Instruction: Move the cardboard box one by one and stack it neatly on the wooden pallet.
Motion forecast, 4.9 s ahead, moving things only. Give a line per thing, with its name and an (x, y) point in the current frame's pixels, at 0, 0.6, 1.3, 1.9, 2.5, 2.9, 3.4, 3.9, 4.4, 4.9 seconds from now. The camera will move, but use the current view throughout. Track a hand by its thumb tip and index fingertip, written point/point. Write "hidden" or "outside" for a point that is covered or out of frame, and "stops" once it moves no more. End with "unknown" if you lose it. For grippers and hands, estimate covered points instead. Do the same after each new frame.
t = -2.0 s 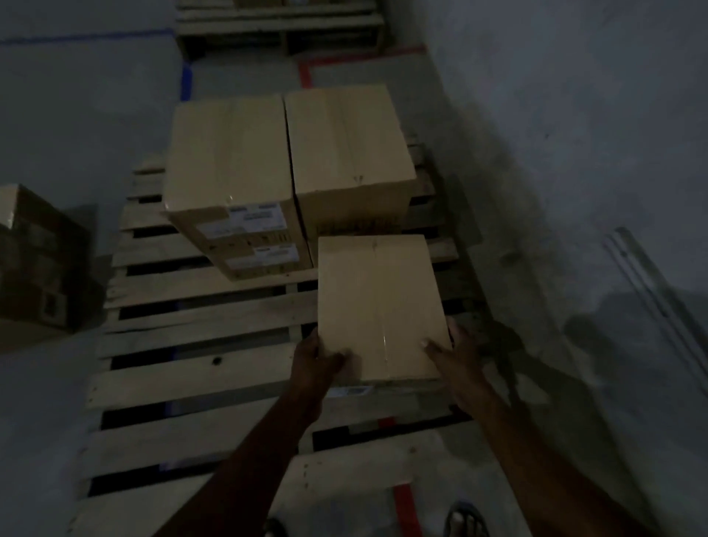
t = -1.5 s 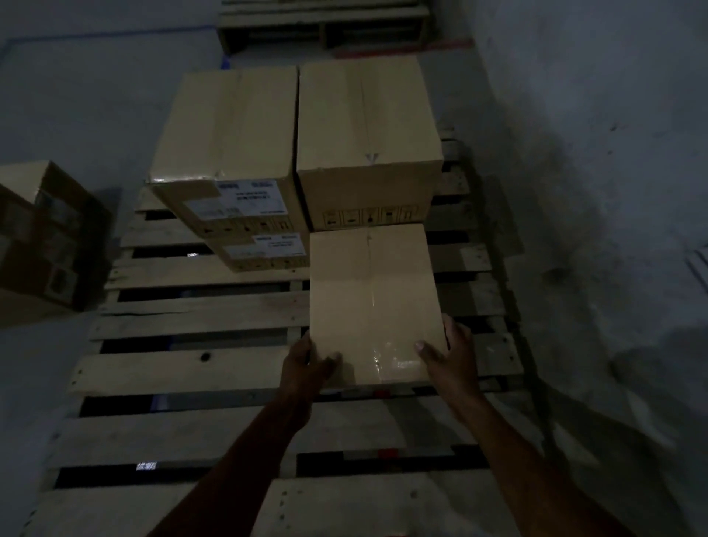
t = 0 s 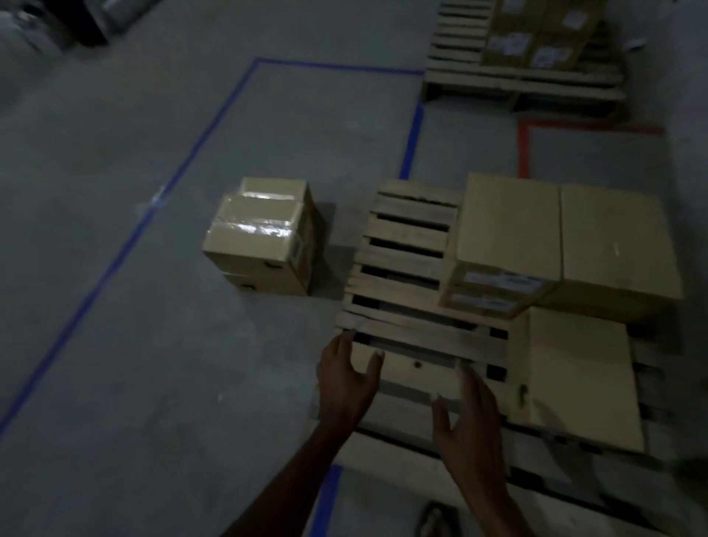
taped cardboard box: (258, 238) (258, 238) (270, 248) (317, 244) (428, 379) (466, 359) (475, 358) (477, 355) (478, 350) (473, 347)
left hand: (380, 349)/(353, 335) (270, 226)/(254, 230) (277, 236)/(244, 243) (260, 163)/(258, 184) (417, 323)/(407, 328) (446, 374)/(430, 356) (453, 388)/(438, 353) (436, 412)/(457, 368) (455, 410)/(461, 359) (450, 309)/(439, 309)
right hand: (437, 397)/(457, 367) (269, 213)/(282, 195) (277, 225)/(292, 200) (308, 156)/(327, 170) (488, 351)/(491, 344) (496, 396)/(512, 384) (489, 414)/(506, 408) (494, 425)/(485, 414) (476, 448)/(484, 398) (459, 340)/(468, 324)

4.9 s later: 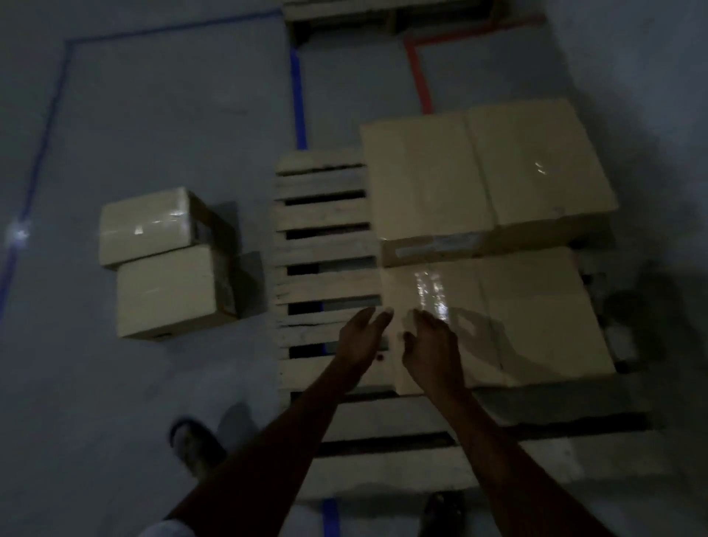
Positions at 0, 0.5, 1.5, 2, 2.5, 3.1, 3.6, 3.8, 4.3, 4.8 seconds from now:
taped cardboard box: (174, 291) (174, 291) (165, 298) (139, 286) (263, 289) (612, 368) (590, 314) (589, 313) (590, 308) (592, 304)
left hand: (390, 312)/(379, 311) (146, 269)/(138, 282) (153, 291)/(141, 312) (6, 226)/(29, 250) (137, 199)/(131, 224) (660, 407)/(546, 356) (578, 374)/(536, 328) (578, 368)/(529, 322) (585, 375)/(567, 334) (598, 401)/(578, 335)
right hand: (410, 343)/(416, 319) (179, 277)/(203, 251) (167, 260)/(185, 248) (104, 184)/(147, 206) (300, 141)/(332, 233) outside/(700, 386) (661, 372)/(664, 349) (659, 367)/(663, 345) (662, 361)/(677, 339) (633, 354)/(648, 339)

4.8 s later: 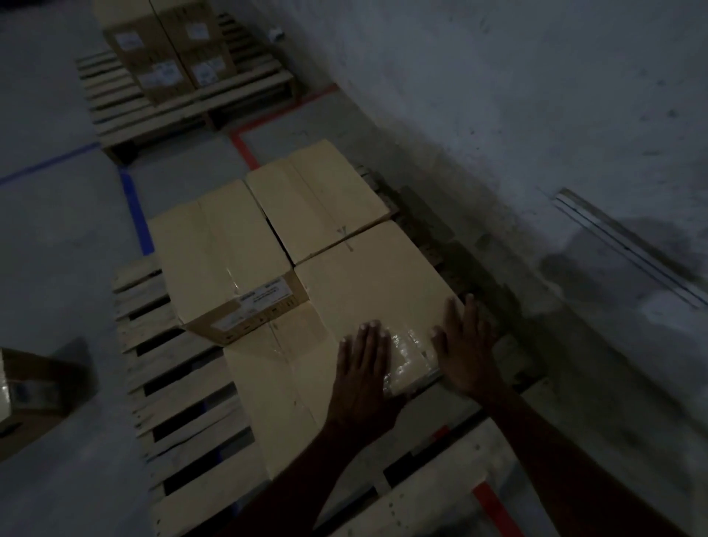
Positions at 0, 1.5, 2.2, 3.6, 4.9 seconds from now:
taped cardboard box: (378, 301) hidden hidden (393, 299) (393, 299)
taped cardboard box: (28, 399) (28, 399) outside (273, 374) (274, 365)
left hand: (416, 392)/(383, 335) outside outside (208, 469)/(177, 449) (291, 468)/(256, 400)
right hand: (431, 330)/(446, 309) outside outside (293, 423)/(335, 380) (307, 419)/(345, 376)

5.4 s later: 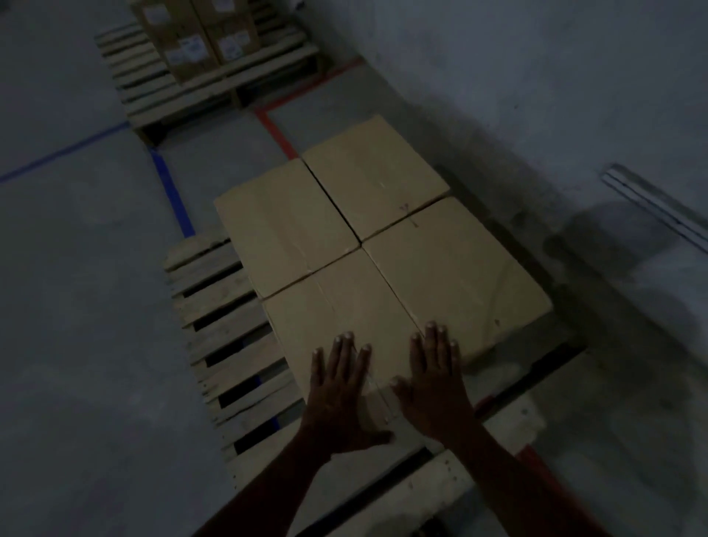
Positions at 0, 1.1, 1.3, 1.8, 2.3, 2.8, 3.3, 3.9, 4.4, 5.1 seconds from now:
taped cardboard box: (456, 271) (456, 271) (456, 271) (464, 280) (464, 285) (459, 286) (451, 278) stops
taped cardboard box: (343, 327) (343, 338) (346, 339) (338, 339) (338, 339) (338, 339) (338, 339) (352, 346) (353, 348) (367, 354)
left hand: (397, 432)/(366, 349) (275, 330)/(306, 272) (278, 331)/(308, 274) (335, 180)/(326, 143) (356, 187)/(359, 149) (342, 188)/(342, 154) (340, 185)/(330, 156) (306, 218)/(305, 180) (283, 224)/(273, 180) (295, 241)/(307, 203)
right hand: (397, 375)/(419, 341) (369, 306)/(399, 299) (368, 305)/(396, 296) (453, 319)/(502, 361) (458, 324)/(476, 357) (446, 327)/(484, 355) (435, 329)/(460, 320) (384, 336)/(420, 363) (356, 351)/(400, 394) (333, 312)/(375, 316)

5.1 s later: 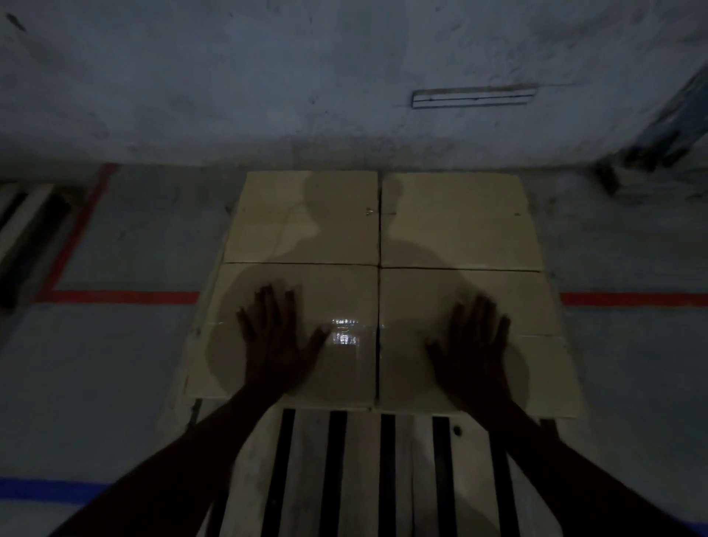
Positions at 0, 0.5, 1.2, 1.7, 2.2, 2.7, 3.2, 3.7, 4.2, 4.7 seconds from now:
left hand: (325, 328)/(291, 287) (366, 273)/(342, 240) (379, 284)/(344, 244) (381, 325)/(377, 266) (384, 320)/(376, 265) (362, 274)/(344, 246) (357, 272)/(344, 243) (358, 271)/(343, 243) (359, 275)/(341, 244) (362, 345)/(343, 312)
right hand: (430, 340)/(461, 303) (406, 274)/(426, 248) (380, 231)/(400, 213) (350, 185)/(366, 172) (377, 238)/(388, 219) (404, 274)/(420, 246) (408, 268)/(422, 244) (409, 268)/(423, 242) (405, 271)/(422, 248) (391, 349)/(414, 321)

